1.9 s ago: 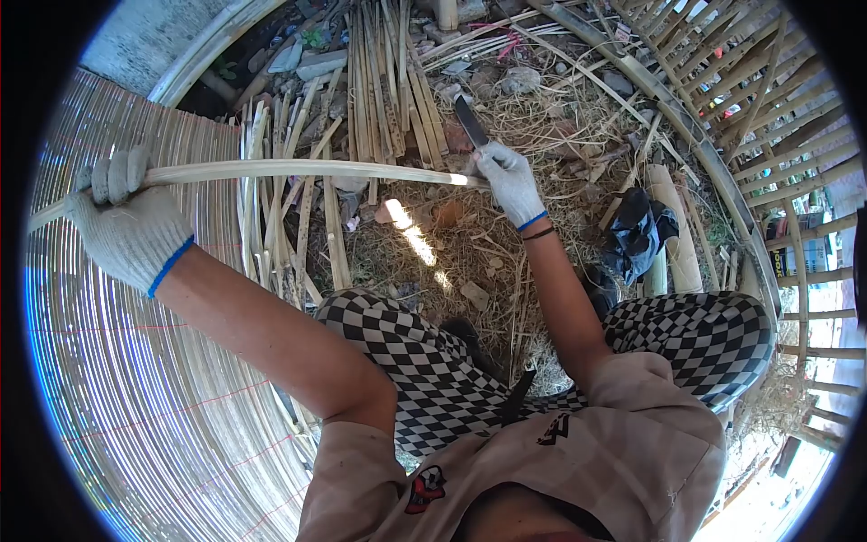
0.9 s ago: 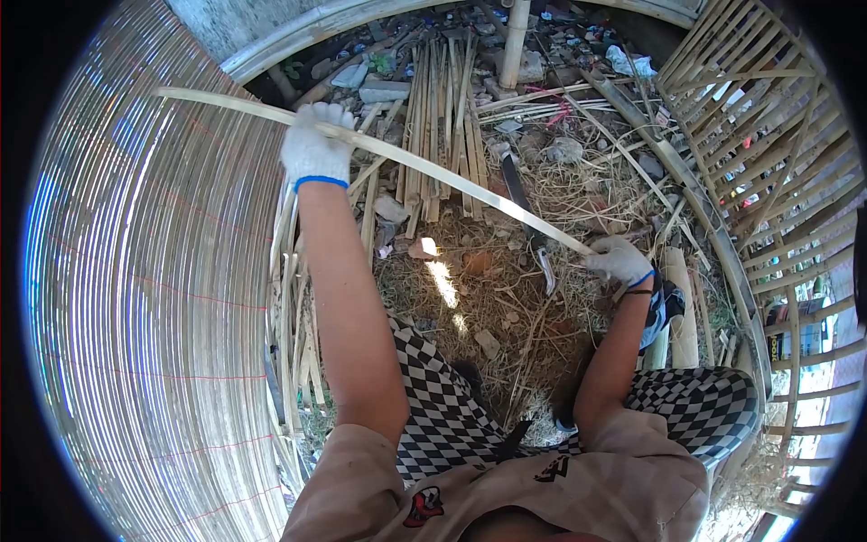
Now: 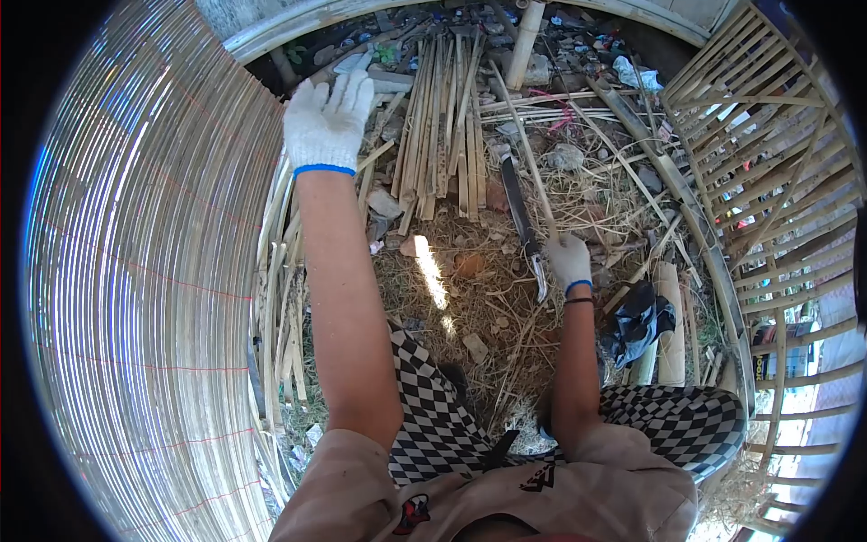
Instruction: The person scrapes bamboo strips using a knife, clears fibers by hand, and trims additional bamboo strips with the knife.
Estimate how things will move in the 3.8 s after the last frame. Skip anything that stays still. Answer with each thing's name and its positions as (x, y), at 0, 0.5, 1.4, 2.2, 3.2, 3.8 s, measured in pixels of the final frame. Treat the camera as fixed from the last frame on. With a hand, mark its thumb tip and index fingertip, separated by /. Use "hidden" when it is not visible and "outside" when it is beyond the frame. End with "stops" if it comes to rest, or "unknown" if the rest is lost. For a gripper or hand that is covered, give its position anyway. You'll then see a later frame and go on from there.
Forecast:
long pale bamboo strip: (526, 146) (477, 118) (477, 160) (483, 158) (474, 128) (474, 128)
right hand: (550, 237)/(552, 243) (473, 185)/(468, 185) (476, 251)/(480, 248) (494, 247)/(482, 253) (472, 265)/(469, 272) (581, 208)/(542, 194)

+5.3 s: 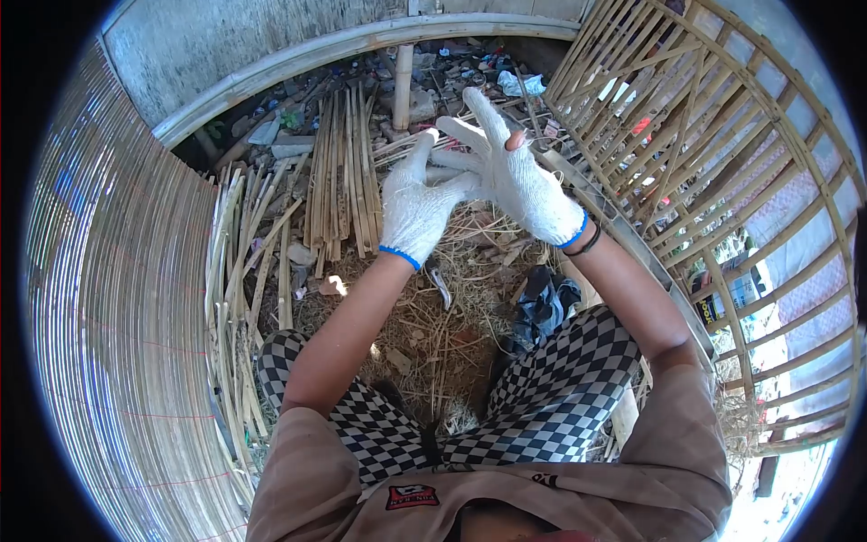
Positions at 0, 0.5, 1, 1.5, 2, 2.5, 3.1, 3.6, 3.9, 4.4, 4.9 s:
left hand: (469, 181)/(432, 139) (457, 171)/(439, 131) (483, 198)/(462, 144) (444, 175)/(437, 141) (400, 144)/(405, 120) (401, 146)/(431, 136) (415, 144)/(460, 151) (423, 150)/(454, 147) (428, 153)/(454, 149) (410, 136)/(441, 131) (165, 139)/(199, 110)
right hand: (534, 138)/(469, 95) (553, 119)/(484, 90) (527, 129)/(462, 108) (515, 128)/(448, 116) (460, 167)/(456, 136) (459, 169)/(457, 147) (463, 165)/(458, 156) (445, 190)/(445, 174) (439, 186)/(442, 171) (460, 171)/(455, 171) (484, 185)/(482, 190)

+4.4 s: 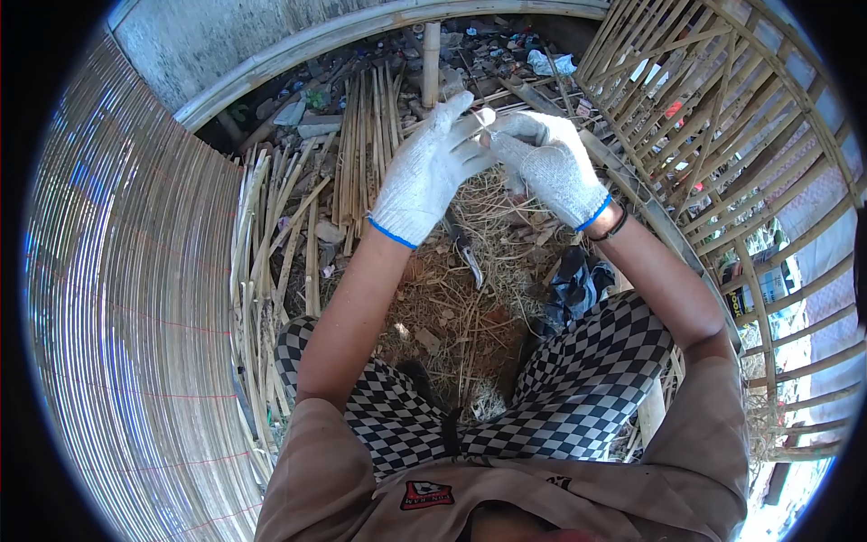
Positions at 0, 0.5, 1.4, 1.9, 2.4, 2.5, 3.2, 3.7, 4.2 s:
bamboo strip with a rough node: hidden hidden (251, 312) (243, 272) (241, 285) (239, 314) (295, 240) (396, 176) (541, 109)
left hand: (436, 104)/(469, 101) (176, 120)/(212, 89) (278, 398)/(258, 398) (257, 384)/(244, 382) (242, 401)/(238, 422) (240, 423)/(233, 437) (236, 318)/(216, 308) (347, 215)/(325, 201) (413, 197)/(411, 182)
right hand: (491, 142)/(485, 143) (517, 159)/(514, 164) (527, 206)/(533, 171) (538, 204)/(543, 170) (529, 213)/(532, 183) (534, 217)/(540, 202) (533, 210)/(534, 176) (572, 123)/(544, 149) (611, 88)/(595, 100)

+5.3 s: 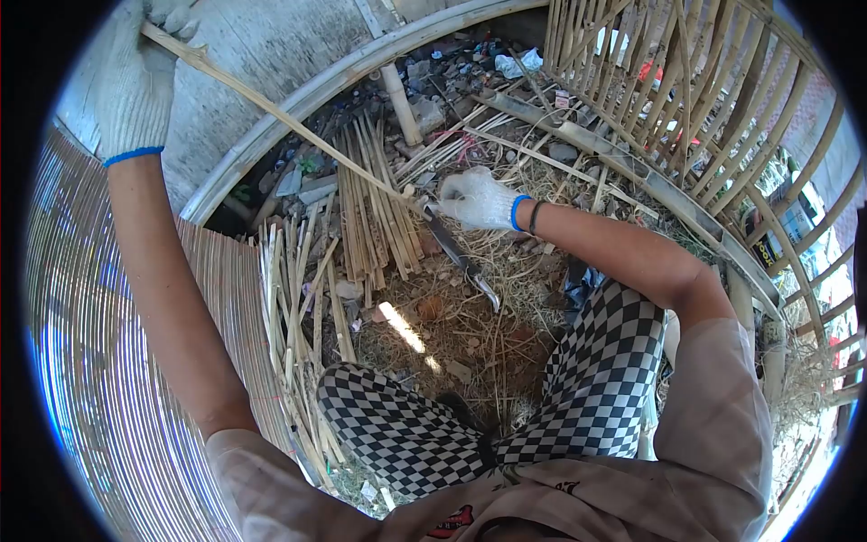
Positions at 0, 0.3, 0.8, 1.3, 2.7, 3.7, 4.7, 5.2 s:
bamboo strip with a rough node: (251, 95) (219, 173) (240, 200) (242, 203) (215, 202) (230, 211) (236, 207) (243, 196)
long dark-bladed knife: (459, 255) (459, 255) (459, 255) (459, 255) (459, 255) (459, 255) (461, 259) (467, 226)
right hand: (443, 208)/(451, 206) (469, 272)/(481, 262) (468, 291)/(479, 281) (469, 281)/(480, 271) (457, 274)/(460, 249) (454, 266)/(449, 244) (478, 291)/(492, 283) (451, 248)/(458, 253)

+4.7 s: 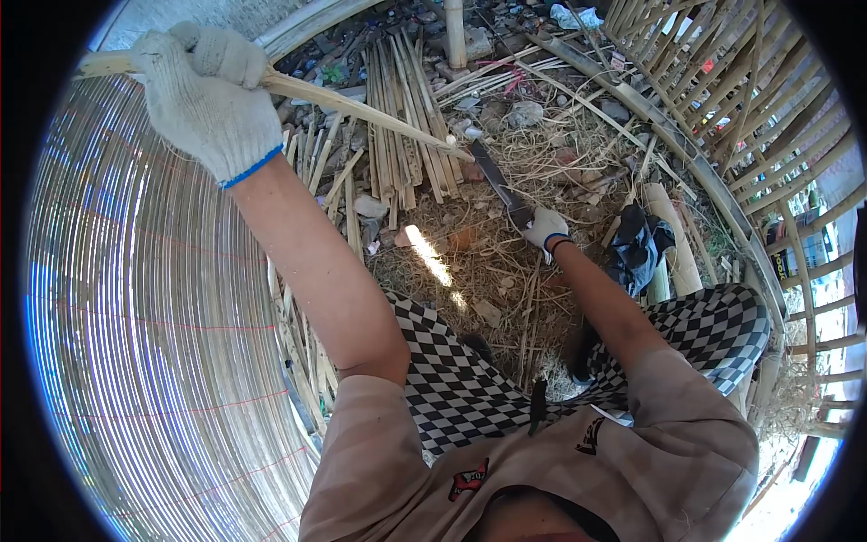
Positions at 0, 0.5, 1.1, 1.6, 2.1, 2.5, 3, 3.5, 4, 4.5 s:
bamboo strip with a rough node: (271, 83) (282, 68) (283, 44) outside (311, 3) (291, 24) (314, 35) (306, 55) (319, 52) (308, 61)
long dark-bladed knife: (504, 192) (531, 158) (435, 44) (392, 49) (403, 48) (404, 73) (400, 78) (437, 103) (450, 120) (472, 140)
left hand: (150, 42)/(193, 43) (154, 50)/(204, 34) (156, 31)/(243, 27) outside outside (167, 18)/(256, 28) (162, 28)/(245, 38) (133, 66)/(211, 66) (129, 51)/(221, 54) (131, 59)/(218, 61)
right hand: (525, 230)/(539, 224) (525, 178)/(529, 185) (471, 117)/(477, 89) (458, 94)/(475, 80) (474, 117)/(487, 107) (463, 133)/(472, 119) (462, 141)/(470, 135) (471, 149)/(480, 148) (472, 161)/(480, 153) (490, 164)/(492, 160)

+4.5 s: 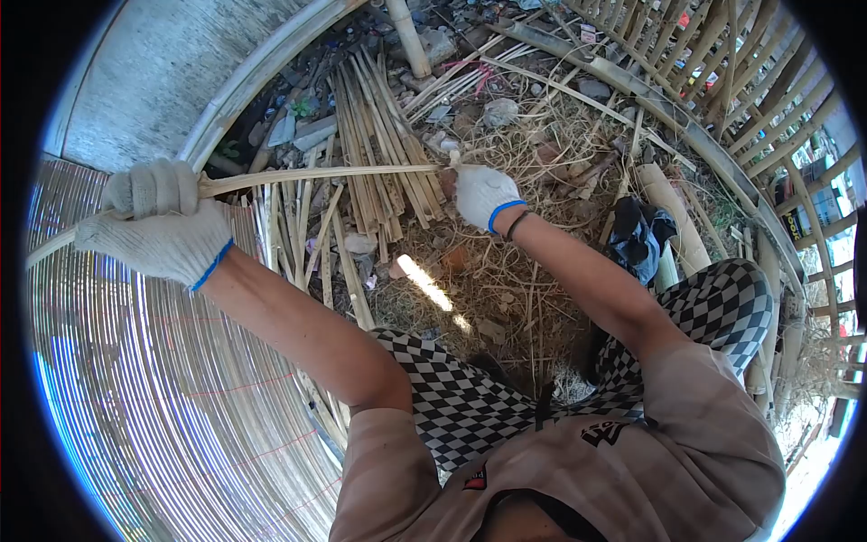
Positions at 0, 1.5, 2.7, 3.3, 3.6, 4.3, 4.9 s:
bamboo strip with a rough node: (217, 186) (223, 195) (207, 199) (186, 223) (198, 200) (304, 185) (284, 188)
long dark-bladed knife: (440, 163) hidden (244, 172) (299, 182) (268, 180) (294, 207) (289, 197)
left hand: (75, 256)/(140, 226) (78, 239)/(134, 245) (77, 309)/(136, 242) (77, 309)/(147, 255) (73, 285)/(149, 228) (98, 231)/(158, 210) (104, 242)/(159, 220)
right hand: (459, 190)/(462, 183) (508, 212)/(511, 213) (320, 248)/(327, 211) (377, 254)/(388, 230) (345, 256)/(362, 233) (350, 263)/(356, 245) (364, 256)/(367, 244)

